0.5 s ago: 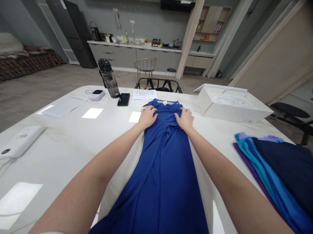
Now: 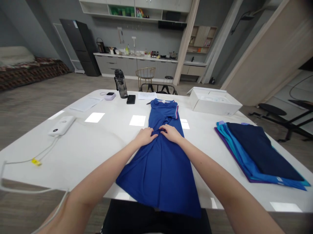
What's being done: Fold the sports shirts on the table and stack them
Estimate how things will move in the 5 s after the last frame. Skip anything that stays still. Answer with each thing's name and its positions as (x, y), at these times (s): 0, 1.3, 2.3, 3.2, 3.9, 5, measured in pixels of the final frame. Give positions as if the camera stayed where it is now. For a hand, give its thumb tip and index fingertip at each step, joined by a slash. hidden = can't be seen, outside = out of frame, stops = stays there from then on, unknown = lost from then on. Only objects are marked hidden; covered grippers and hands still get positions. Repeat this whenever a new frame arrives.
royal blue polo shirt: (162, 146) (165, 148) (166, 151) (167, 151) (168, 153) (165, 129)
left hand: (157, 135)/(153, 134) (148, 190)/(142, 186) (153, 204)/(159, 196) (152, 198)/(164, 204) (142, 195)/(145, 199) (154, 126)/(150, 128)
right hand: (162, 132)/(159, 130) (160, 156)/(156, 155) (167, 160)/(162, 159) (178, 190)/(170, 190) (197, 197)/(193, 197) (176, 128)/(180, 130)

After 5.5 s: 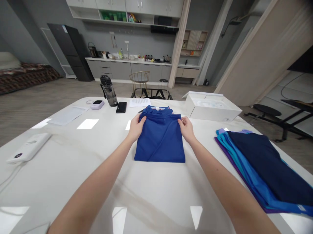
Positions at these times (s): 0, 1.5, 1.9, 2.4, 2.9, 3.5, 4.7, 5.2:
royal blue polo shirt: (160, 135) (158, 126) (158, 125) (158, 126) (158, 127) (158, 128) (159, 130) (160, 136)
left hand: (146, 119)/(146, 118) (146, 123)/(144, 116) (142, 136)/(140, 135) (138, 136)/(138, 139) (141, 140)/(138, 144) (144, 132)/(140, 132) (150, 113)/(146, 112) (152, 118)/(147, 118)
right hand: (178, 121)/(179, 123) (170, 124)/(171, 122) (174, 139)/(177, 142) (178, 140)/(180, 144) (179, 141)/(180, 146) (176, 136)/(178, 138) (166, 114)/(170, 114) (170, 118)/(171, 117)

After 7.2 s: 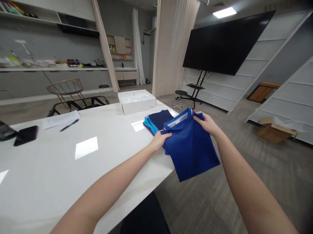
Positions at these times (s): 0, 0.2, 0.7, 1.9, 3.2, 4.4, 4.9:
royal blue polo shirt: (190, 144) (185, 135) (173, 132) (170, 129) outside (48, 166) (86, 178)
stack of folded sports shirts: (157, 121) (157, 121) (157, 121) (158, 137) outside outside outside
left hand: (174, 133)/(173, 129) (175, 129)/(175, 128) (157, 114)/(156, 115) (160, 127)/(157, 129) outside (110, 167)/(113, 168) (70, 150)/(57, 146)
right hand: (193, 116)/(193, 117) (194, 114)/(193, 115) (170, 107)/(170, 107) (172, 122)/(174, 120) outside (92, 147)/(95, 146) (95, 179)/(94, 175)

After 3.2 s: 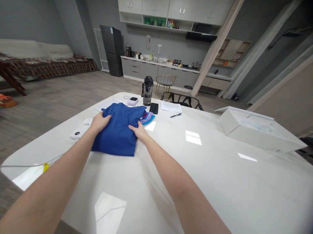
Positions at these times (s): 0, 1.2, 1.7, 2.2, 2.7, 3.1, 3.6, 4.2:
royal blue polo shirt: (118, 129) (180, 153) (193, 188) (206, 197) (194, 186) (198, 190) (195, 194) (195, 186)
stack of folded sports shirts: (146, 118) (115, 127) stops
left hand: (111, 116)/(105, 112) (241, 216)/(244, 221) (187, 146)/(178, 135) (215, 153)/(210, 143) (207, 145)/(203, 140) (200, 137)/(199, 140) (200, 153)/(199, 148) (178, 135)/(176, 129)
right hand: (128, 125)/(133, 120) (209, 161)/(205, 158) (207, 203)/(205, 195) outside (208, 150)/(212, 152) (218, 149)/(219, 154) (200, 152)/(202, 155) (201, 149)/(204, 143)

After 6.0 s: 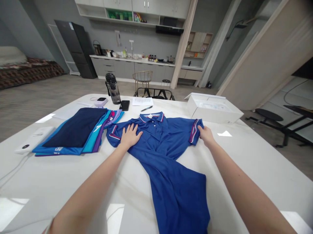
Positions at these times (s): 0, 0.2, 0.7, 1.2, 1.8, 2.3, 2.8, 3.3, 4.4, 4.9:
royal blue polo shirt: (160, 156) (165, 159) (164, 159) (163, 145) (166, 148) (169, 151) (168, 155) (165, 168) (166, 171) (165, 171)
left hand: (142, 132)/(139, 126) (144, 132)/(140, 125) (148, 118)/(145, 118) (155, 108)/(153, 108) (160, 124)/(158, 119) (166, 148)/(167, 144) (169, 176)/(177, 169) (158, 228)/(169, 219) (126, 225)/(127, 219) (128, 226)/(124, 211)
right hand: (197, 126)/(196, 129) (213, 140)/(213, 140) (176, 122)/(178, 119) (175, 111)/(175, 111) (170, 124)/(171, 120) (173, 149)/(176, 149) (174, 183)/(172, 177) outside/(172, 232) (224, 223)/(223, 220) (237, 224)/(239, 227)

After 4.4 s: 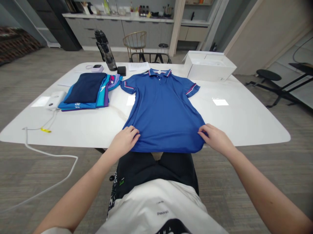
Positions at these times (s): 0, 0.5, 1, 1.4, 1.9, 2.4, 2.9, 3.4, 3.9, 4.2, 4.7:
royal blue polo shirt: (162, 109) (162, 111) (163, 112) (163, 116) (163, 114) (162, 112) (160, 112) (159, 111) (160, 111) (160, 112) (160, 108)
left hand: (138, 136)/(138, 136) (140, 136)/(136, 132) (148, 117)/(143, 108) (158, 96)/(154, 90) (149, 83)/(145, 79) (134, 82)/(129, 81) (131, 84)/(131, 83) (207, 97)/(205, 96) (206, 94)/(209, 94) (199, 100)/(200, 95) (152, 83)/(153, 83)
right hand: (200, 133)/(200, 134) (208, 135)/(210, 137) (192, 116)/(196, 113) (174, 98)/(176, 96) (180, 82)/(181, 83) (193, 83)/(197, 83) (211, 90)/(210, 90) (212, 89)/(215, 92) (213, 87)/(215, 87) (205, 86)/(205, 87) (162, 78)/(161, 79)

